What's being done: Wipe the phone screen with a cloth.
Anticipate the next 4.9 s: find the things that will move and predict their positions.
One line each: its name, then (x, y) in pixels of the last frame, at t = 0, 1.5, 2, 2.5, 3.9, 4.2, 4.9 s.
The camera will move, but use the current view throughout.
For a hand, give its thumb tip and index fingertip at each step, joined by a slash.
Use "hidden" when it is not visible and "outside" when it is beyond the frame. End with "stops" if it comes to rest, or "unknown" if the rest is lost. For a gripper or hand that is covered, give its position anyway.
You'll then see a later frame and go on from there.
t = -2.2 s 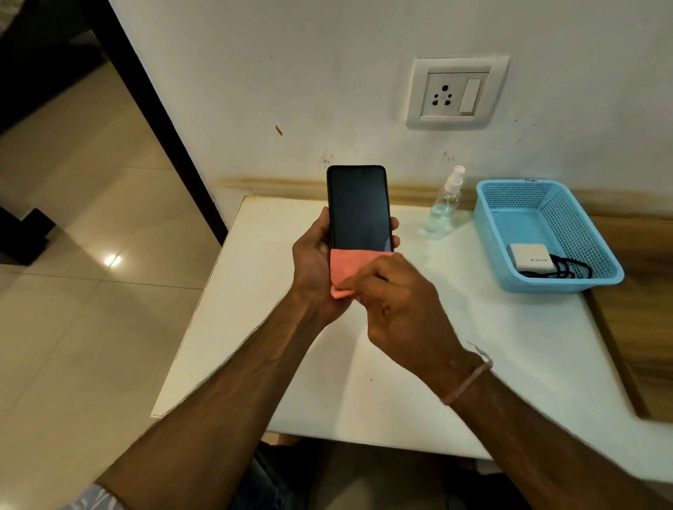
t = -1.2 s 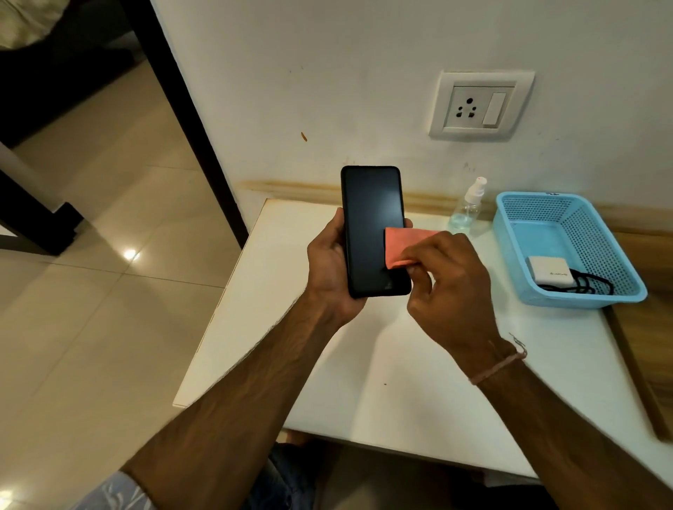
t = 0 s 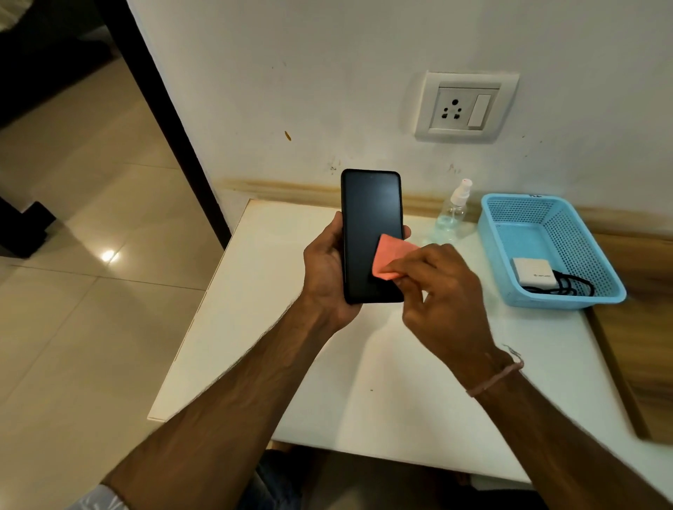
black smartphone: (373, 236) (384, 232) (390, 239) (395, 243) (380, 236) (385, 237) (388, 241)
pink cleaning cloth: (397, 259) (392, 274) (409, 204) (410, 183) (358, 226) (382, 175) (400, 178)
left hand: (349, 215)/(393, 221) (350, 209)/(403, 218) (358, 214)/(400, 221) (362, 219)/(404, 221) (347, 218)/(393, 217) (353, 212)/(394, 209) (355, 217)/(395, 212)
right hand: (405, 281)/(394, 268) (388, 296)/(386, 275) (405, 234)/(400, 204) (399, 210)/(390, 167) (353, 256)/(341, 210) (360, 197)/(368, 153) (375, 191)/(384, 150)

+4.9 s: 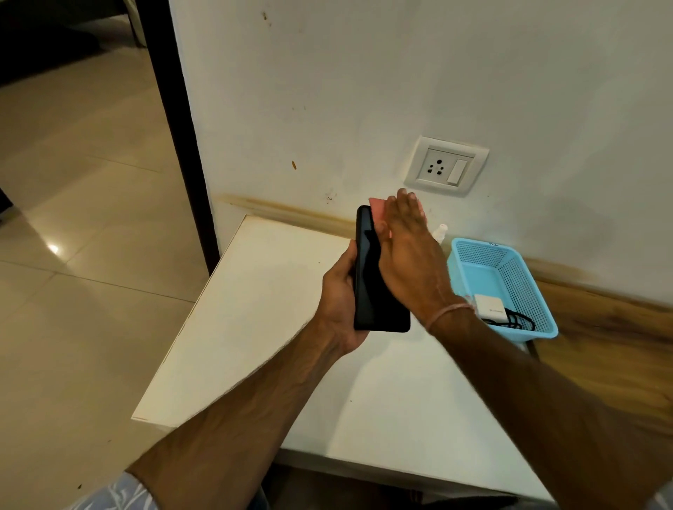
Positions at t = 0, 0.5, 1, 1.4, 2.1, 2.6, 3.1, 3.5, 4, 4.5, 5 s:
black smartphone: (381, 269) (376, 267) (380, 270) (379, 269) (372, 264) (378, 267) (378, 269) (372, 266) (373, 266) (371, 263) (365, 264)
pink cleaning cloth: (396, 219) (369, 227) (388, 220) (373, 228) (382, 220) (377, 219) (375, 216) (359, 223) (382, 210) (379, 209) (363, 224)
right hand: (375, 226)/(385, 194) (360, 247)/(360, 208) (366, 237)/(376, 200) (352, 243)/(365, 206) (363, 222)/(380, 200) (380, 231)/(379, 210) (372, 227)/(371, 218) (357, 237)/(355, 225) (373, 229)/(371, 216) (379, 218)/(375, 202) (371, 231)/(364, 214)

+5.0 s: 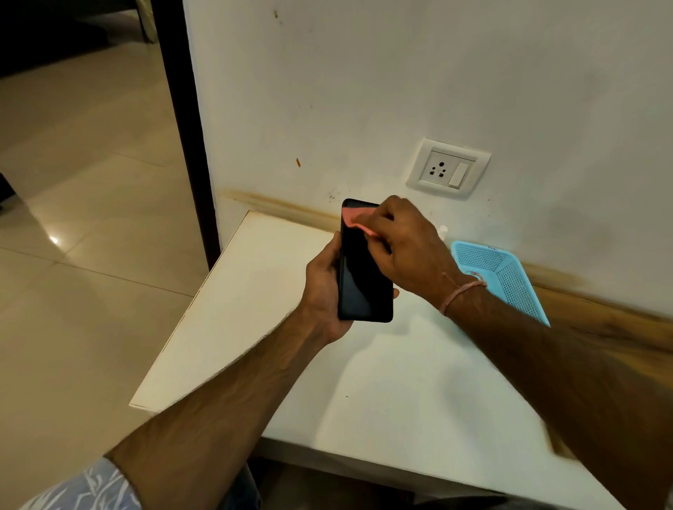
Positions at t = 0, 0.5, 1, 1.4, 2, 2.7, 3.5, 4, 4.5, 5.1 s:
pink cleaning cloth: (365, 221) (366, 217) (379, 205) (364, 224) (365, 224) (371, 220) (373, 224) (388, 219) (368, 241) (392, 231)
right hand: (372, 228)/(366, 212) (365, 224)/(360, 208) (368, 225)/(364, 201) (369, 239)/(357, 213) (369, 237)/(352, 198) (374, 239)/(349, 200) (379, 245)/(351, 207) (382, 244)/(362, 203) (383, 265)/(346, 233) (398, 257)/(375, 214)

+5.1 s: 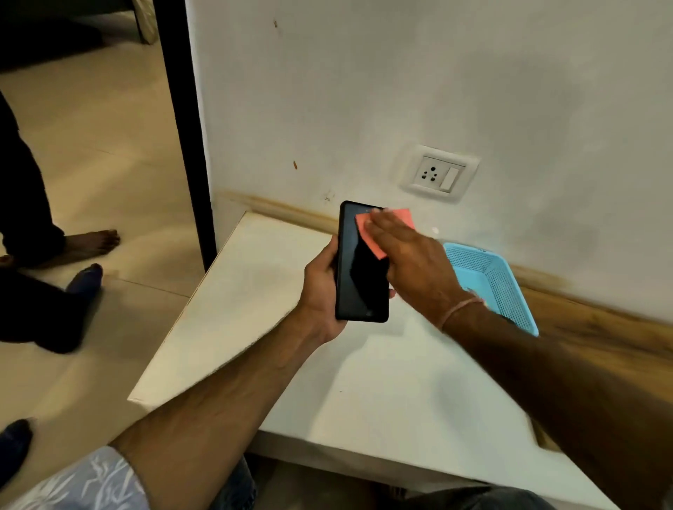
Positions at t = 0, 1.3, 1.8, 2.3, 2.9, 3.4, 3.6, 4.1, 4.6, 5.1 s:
pink cleaning cloth: (385, 232) (394, 282) (389, 315) (383, 315) (385, 287) (381, 284) (361, 323) (369, 319) (373, 321) (362, 325)
left hand: (341, 239)/(375, 242) (342, 242)/(377, 249) (337, 245)/(377, 253) (335, 250)/(377, 257) (337, 248)/(378, 257) (341, 249)/(383, 259) (340, 248)/(381, 260) (341, 250)/(382, 262) (340, 254)/(383, 267) (335, 249)/(382, 262)
right hand: (390, 257)/(369, 216) (415, 302)/(377, 261) (415, 333)/(377, 300) (387, 333)/(374, 294) (362, 311)/(367, 269) (358, 306)/(369, 263) (344, 359)/(350, 305) (353, 356)/(359, 300) (370, 352)/(357, 302) (357, 354)/(349, 308)

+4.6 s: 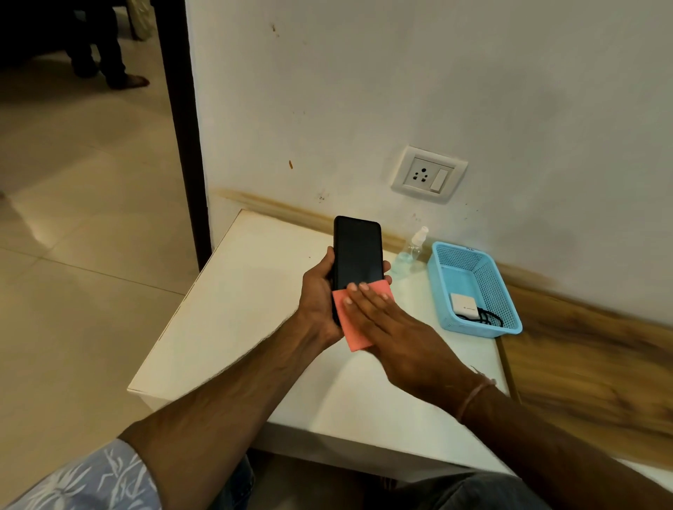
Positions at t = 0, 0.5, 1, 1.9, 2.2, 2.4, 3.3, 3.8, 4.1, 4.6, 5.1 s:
pink cleaning cloth: (365, 313) (355, 317) (375, 223) (373, 245) (362, 253) (354, 315) (352, 282) (354, 245) (346, 299) (352, 211) (374, 212)
left hand: (334, 250)/(376, 264) (329, 245)/(374, 258) (340, 246)/(371, 247) (346, 245)/(381, 253) (342, 244)/(377, 254) (336, 241)/(373, 256) (339, 240)/(375, 251) (347, 259)/(370, 246) (343, 242)/(380, 256) (347, 244)/(375, 242) (338, 238)/(369, 239)
right hand: (363, 343)/(350, 295) (350, 344)/(342, 301) (356, 236)/(366, 205) (356, 260)/(364, 225) (344, 273)/(349, 235) (337, 343)/(340, 300) (332, 310)/(341, 270) (339, 263)/(346, 228) (328, 326)/(341, 284) (339, 230)/(347, 193) (358, 228)/(363, 194)

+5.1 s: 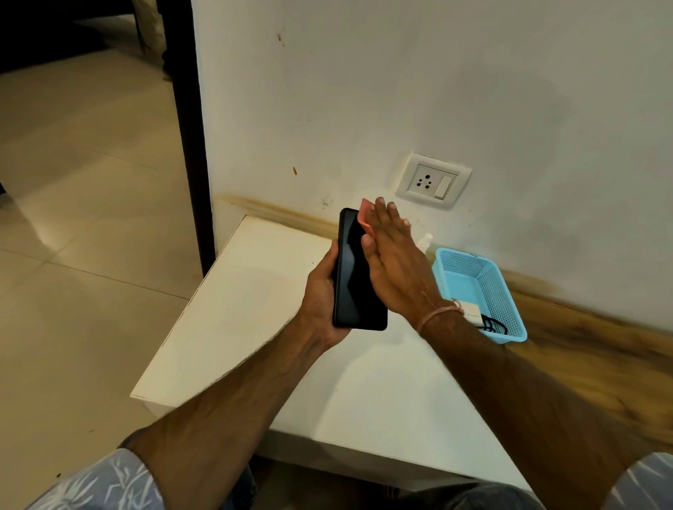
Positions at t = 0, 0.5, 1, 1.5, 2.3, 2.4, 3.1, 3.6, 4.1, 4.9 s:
black smartphone: (362, 269) (364, 273) (350, 264) (358, 271) (353, 274) (348, 271) (351, 274) (359, 269) (356, 263) (358, 270)
pink cleaning cloth: (377, 220) (384, 225) (370, 319) (373, 227) (354, 327) (374, 320) (354, 334) (366, 225) (353, 317) (369, 244)
left hand: (342, 245)/(372, 246) (343, 247)/(373, 251) (327, 243)/(370, 251) (333, 250)/(367, 249) (330, 251)/(373, 262) (328, 250)/(371, 257) (328, 251)/(374, 263) (341, 243)/(371, 241) (335, 239)/(376, 255) (340, 243)/(370, 242)
right hand: (362, 236)/(366, 202) (375, 243)/(383, 209) (361, 341)/(367, 298) (361, 239)/(370, 209) (344, 352)/(341, 308) (364, 345)/(363, 303) (335, 362)/(336, 316) (347, 242)/(355, 206) (333, 346)/(338, 300) (348, 265)/(362, 225)

